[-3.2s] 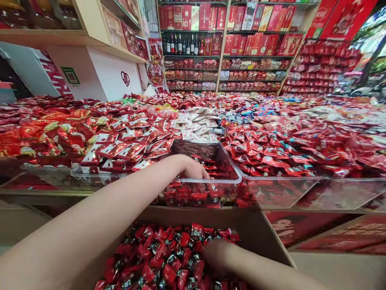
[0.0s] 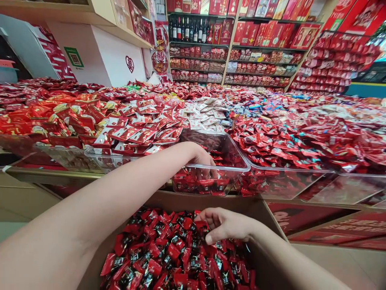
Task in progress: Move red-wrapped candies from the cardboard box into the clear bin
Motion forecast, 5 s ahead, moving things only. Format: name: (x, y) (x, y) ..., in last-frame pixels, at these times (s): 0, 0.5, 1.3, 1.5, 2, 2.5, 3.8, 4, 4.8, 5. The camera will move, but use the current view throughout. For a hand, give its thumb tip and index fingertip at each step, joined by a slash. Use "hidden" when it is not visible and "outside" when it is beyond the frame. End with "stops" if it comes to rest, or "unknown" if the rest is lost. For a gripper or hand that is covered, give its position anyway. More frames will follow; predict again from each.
red and black wrapped candy: (201, 226) (209, 214) (202, 222) (203, 220) (208, 219) (229, 146) hidden hidden hidden hidden
right hand: (210, 246)/(196, 224) (215, 215)/(205, 203) (207, 221)/(199, 207) (207, 221)/(200, 202) (209, 226)/(204, 215) (238, 143)/(235, 134) (194, 158)/(194, 156) (199, 163)/(200, 160) unknown

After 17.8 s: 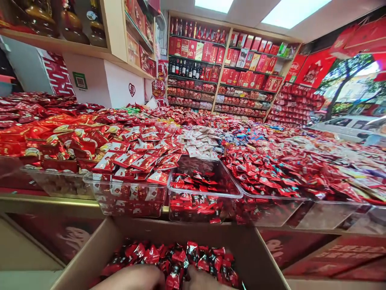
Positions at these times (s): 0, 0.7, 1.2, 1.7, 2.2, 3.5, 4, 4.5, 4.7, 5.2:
red and black wrapped candy: hidden hidden hidden hidden hidden hidden hidden hidden (178, 263) (183, 254)

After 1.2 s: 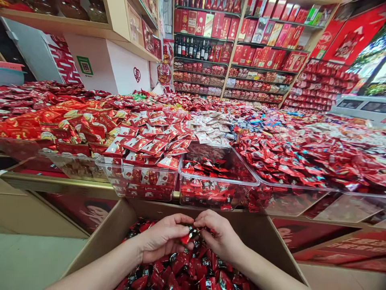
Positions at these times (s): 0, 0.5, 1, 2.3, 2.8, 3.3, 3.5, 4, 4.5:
red and black wrapped candy: hidden hidden hidden hidden hidden hidden (188, 242) (193, 235) (193, 231)
left hand: (190, 224)/(194, 221) (194, 235)/(192, 216) (187, 230)/(191, 216) (178, 251)/(185, 248) unknown
right hand: (204, 228)/(194, 227) (203, 221)/(203, 216) (201, 246)/(201, 247) (214, 180)/(213, 182) (215, 171)/(212, 173) (200, 266)/(196, 266) (203, 257)/(200, 243) (198, 245)/(198, 231) (200, 245)/(198, 237)

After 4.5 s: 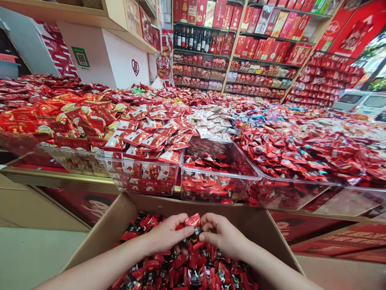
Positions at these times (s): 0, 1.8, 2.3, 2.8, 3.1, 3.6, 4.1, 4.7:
red and black wrapped candy: hidden hidden hidden hidden (180, 217) (190, 226) (187, 218) (188, 227)
left hand: (195, 227)/(193, 231) (185, 241)/(185, 241) unknown
right hand: (201, 238)/(199, 230) (219, 172)/(217, 165) (217, 174)/(216, 166) (220, 174)/(218, 166) (210, 157)/(217, 158) (197, 224)/(200, 227) (200, 242)/(192, 232) (201, 244)/(196, 245)

